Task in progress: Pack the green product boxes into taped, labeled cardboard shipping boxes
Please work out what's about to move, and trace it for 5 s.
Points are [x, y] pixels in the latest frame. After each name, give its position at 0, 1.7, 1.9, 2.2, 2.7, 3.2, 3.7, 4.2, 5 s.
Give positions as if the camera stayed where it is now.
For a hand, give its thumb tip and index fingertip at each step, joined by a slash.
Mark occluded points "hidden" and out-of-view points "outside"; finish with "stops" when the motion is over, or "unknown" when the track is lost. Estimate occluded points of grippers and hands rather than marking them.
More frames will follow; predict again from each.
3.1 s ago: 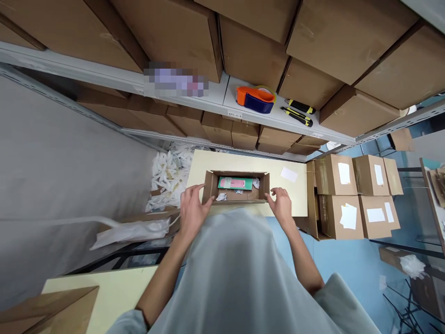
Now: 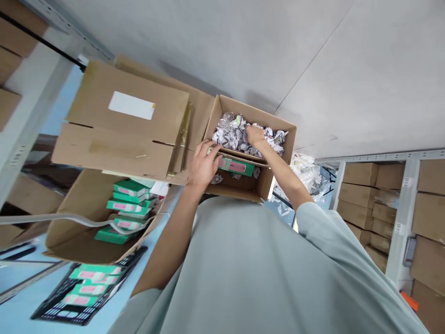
small cardboard shipping box with white label: [238, 178] [238, 178] [238, 178] [238, 178] [238, 178] [233, 178] [243, 198] [274, 251] [327, 284]
green product box with pink label: [236, 167] [236, 167] [236, 167] [236, 167] [236, 167] [236, 167] [242, 195] [274, 246] [329, 281]
handful of crumpled white paper: hidden hidden [240, 140] [255, 147] [240, 174] [243, 178] [245, 203] [272, 254] [326, 286]

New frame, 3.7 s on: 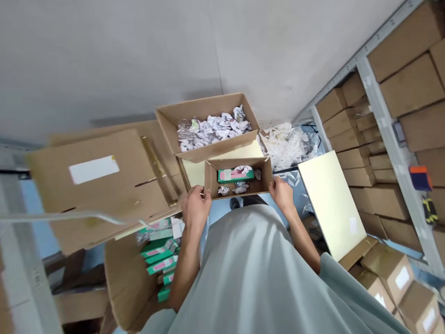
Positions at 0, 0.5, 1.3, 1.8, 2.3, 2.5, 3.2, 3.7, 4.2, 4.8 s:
small cardboard shipping box with white label: [238, 177] [288, 198] [339, 197] [336, 193] stops
green product box with pink label: [235, 174] [288, 196] [350, 196] [351, 191] hidden hidden hidden hidden hidden hidden
handful of crumpled white paper: [243, 179] [291, 203] [350, 201] [348, 192] hidden hidden hidden hidden hidden hidden
orange and blue tape dispenser: [421, 178] [421, 178] [421, 178] [421, 178] [421, 178] [421, 178] [421, 178] [408, 170] [395, 181] [380, 184]
left hand: [207, 190]/[206, 194] [268, 196]/[267, 197] [339, 186]/[335, 186] [344, 186]/[342, 178] [343, 182]/[343, 184] [344, 181]/[342, 183] [344, 178]/[340, 180] [344, 179]/[345, 181] [371, 174]/[369, 173] [387, 169]/[387, 173]
right hand: [272, 184]/[272, 185] [314, 221]/[311, 222] [356, 221]/[352, 222] [357, 210]/[348, 208] [349, 204]/[351, 206] [351, 203]/[349, 204] [388, 190]/[385, 189] [399, 174]/[406, 174] [386, 181]/[380, 180] [369, 190]/[370, 189]

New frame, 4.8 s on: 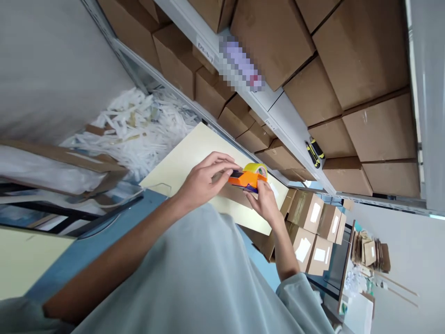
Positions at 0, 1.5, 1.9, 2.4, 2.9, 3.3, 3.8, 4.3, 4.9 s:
orange and blue tape dispenser: [249, 178] [252, 188] [248, 186] [248, 183] [241, 187] [239, 185] [241, 188] [268, 199] [275, 207]
left hand: [231, 169]/[240, 168] [219, 172]/[212, 173] [217, 171]/[212, 170] [215, 169]/[210, 170] [212, 170]/[207, 170] [218, 171]/[213, 172] [223, 174]/[219, 173] [218, 173]/[217, 172] [215, 174]/[217, 176]
right hand: [242, 192]/[247, 185] [251, 192]/[258, 195] [247, 187]/[253, 191] [245, 184]/[256, 192] [238, 188]/[249, 194] [234, 186]/[248, 193] [233, 189]/[248, 195] [256, 200]/[265, 206] [268, 209]/[273, 210]

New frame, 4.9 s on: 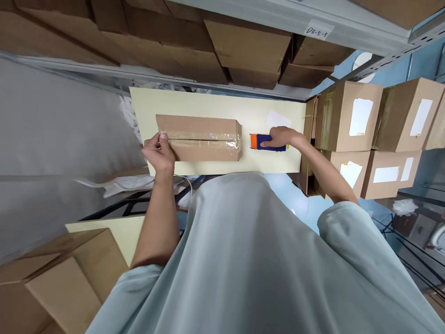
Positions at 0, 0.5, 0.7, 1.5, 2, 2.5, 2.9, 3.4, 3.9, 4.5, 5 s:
small cardboard shipping box with white label: [199, 139] [199, 139] [199, 139] [199, 139] [199, 139] [199, 139] [201, 140] [196, 120] [196, 127] [181, 128] [181, 128]
orange and blue tape dispenser: [268, 142] [265, 141] [253, 128] outside outside outside outside outside outside outside [67, 66]
left hand: [162, 137]/[170, 138] [163, 137]/[159, 131] [174, 119]/[175, 114] outside [193, 139]/[180, 116] [199, 142]/[186, 116] [179, 138]/[161, 122] [160, 136]/[149, 123] unknown
right hand: [261, 147]/[273, 145] [254, 147]/[257, 146] [250, 132]/[259, 133] outside [215, 147]/[227, 123] [219, 134]/[230, 118] [233, 134]/[244, 123] [235, 134]/[236, 129] [236, 152]/[232, 149] outside [109, 90]/[140, 84]

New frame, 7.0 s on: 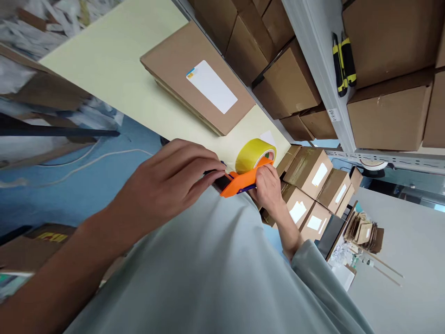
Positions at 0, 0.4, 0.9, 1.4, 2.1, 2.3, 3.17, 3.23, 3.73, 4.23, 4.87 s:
small cardboard shipping box with white label: [198, 79] [198, 79] [198, 79] [198, 79] [198, 79] [193, 73] [202, 87] [203, 88] [206, 94] [178, 102] [186, 105]
orange and blue tape dispenser: [248, 173] [249, 175] [253, 176] [246, 157] [247, 152] [246, 153] [210, 155] [218, 157] [245, 125] [188, 147] [208, 163]
left hand: [218, 173]/[227, 172] [204, 189]/[230, 189] [188, 204]/[202, 206] [199, 136]/[195, 140] [206, 118]/[205, 124] [200, 116]/[197, 118] [197, 118]/[183, 106] [198, 119]/[184, 107] [200, 122]/[187, 109] [170, 96]/[149, 71] [220, 115]/[220, 96]
right hand: [246, 180]/[244, 174] [250, 182]/[244, 178] [250, 187]/[248, 185] [239, 165]/[245, 165] [241, 158]/[245, 159] [239, 159]/[244, 160] [217, 163]/[210, 163] [224, 165]/[219, 166] [247, 128]/[247, 135] [199, 154]/[191, 151] [219, 172]/[211, 162]

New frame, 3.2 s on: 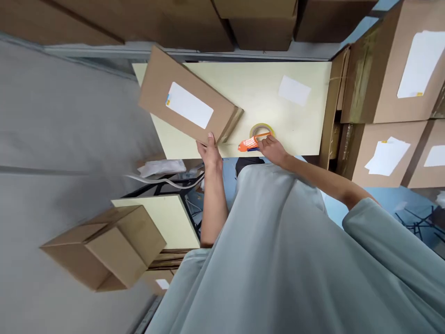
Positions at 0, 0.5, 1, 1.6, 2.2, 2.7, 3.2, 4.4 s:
small cardboard shipping box with white label: [190, 100] [194, 104] [197, 125] [196, 127] [191, 118] [192, 120] [201, 115] [121, 136]
orange and blue tape dispenser: [256, 140] [255, 89] [231, 150] [253, 150] [252, 113] [252, 129] [283, 108] hidden
left hand: [209, 131]/[203, 126] [211, 133]/[204, 127] [188, 128]/[169, 122] [222, 108]/[207, 89] [236, 138]/[225, 112] [228, 107]/[223, 99] [242, 126]/[238, 113] unknown
right hand: [263, 146]/[260, 148] [254, 94]/[263, 99] [237, 153]/[234, 151] [262, 155]/[253, 149] [260, 119]/[257, 116] [256, 137]/[248, 131] [288, 110]/[284, 115] unknown

